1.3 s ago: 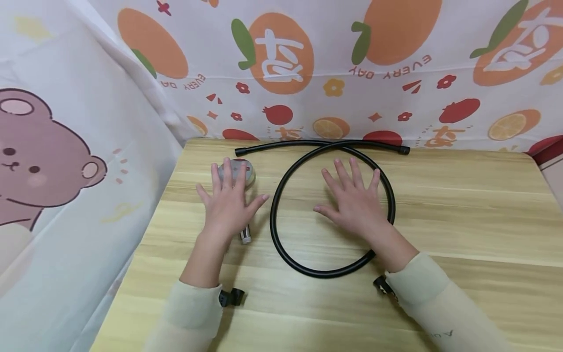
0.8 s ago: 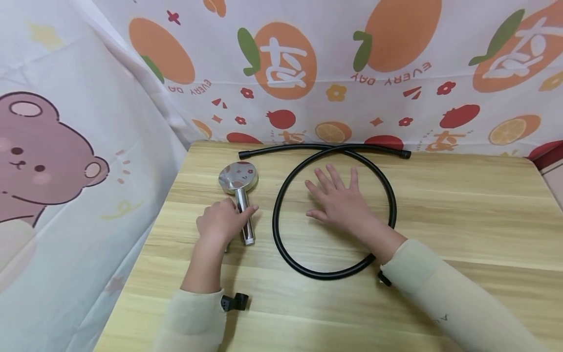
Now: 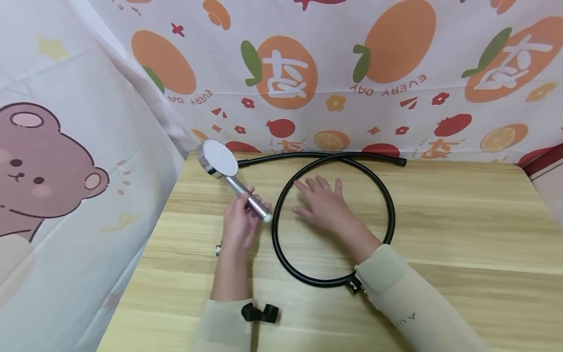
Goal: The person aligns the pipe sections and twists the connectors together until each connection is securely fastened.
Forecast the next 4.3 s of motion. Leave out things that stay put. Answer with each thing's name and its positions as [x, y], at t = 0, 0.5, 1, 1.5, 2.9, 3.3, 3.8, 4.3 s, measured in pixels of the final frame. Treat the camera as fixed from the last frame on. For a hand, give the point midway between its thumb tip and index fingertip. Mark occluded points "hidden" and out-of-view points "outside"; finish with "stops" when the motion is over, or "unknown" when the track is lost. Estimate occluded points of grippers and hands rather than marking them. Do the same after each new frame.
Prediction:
chrome handheld shower head: [230, 177] [233, 171] [226, 167] [230, 165] [227, 172] [239, 161] [235, 161] [243, 160]
black flexible shower hose: [339, 155] [339, 155] [335, 157] [354, 161] [389, 182] [390, 182] [392, 190] [396, 192]
left hand: [233, 191] [242, 186] [238, 184] [242, 183] [247, 175] [252, 171] [251, 170] [258, 170]
right hand: [280, 196] [264, 172] [249, 168] [266, 169] [291, 175] [285, 185] [291, 185] [288, 191]

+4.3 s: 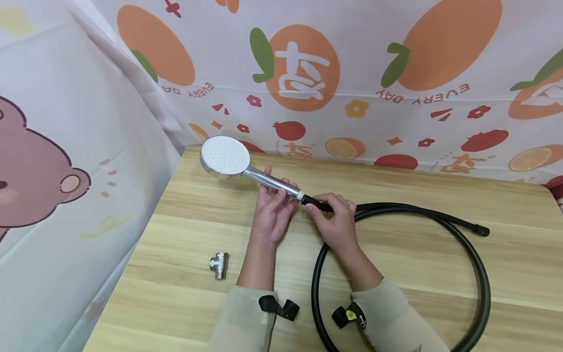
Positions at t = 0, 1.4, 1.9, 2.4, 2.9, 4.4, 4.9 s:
black flexible shower hose: [413, 209] [425, 213] [428, 213] stops
left hand: [262, 177] [271, 186] [273, 185] stops

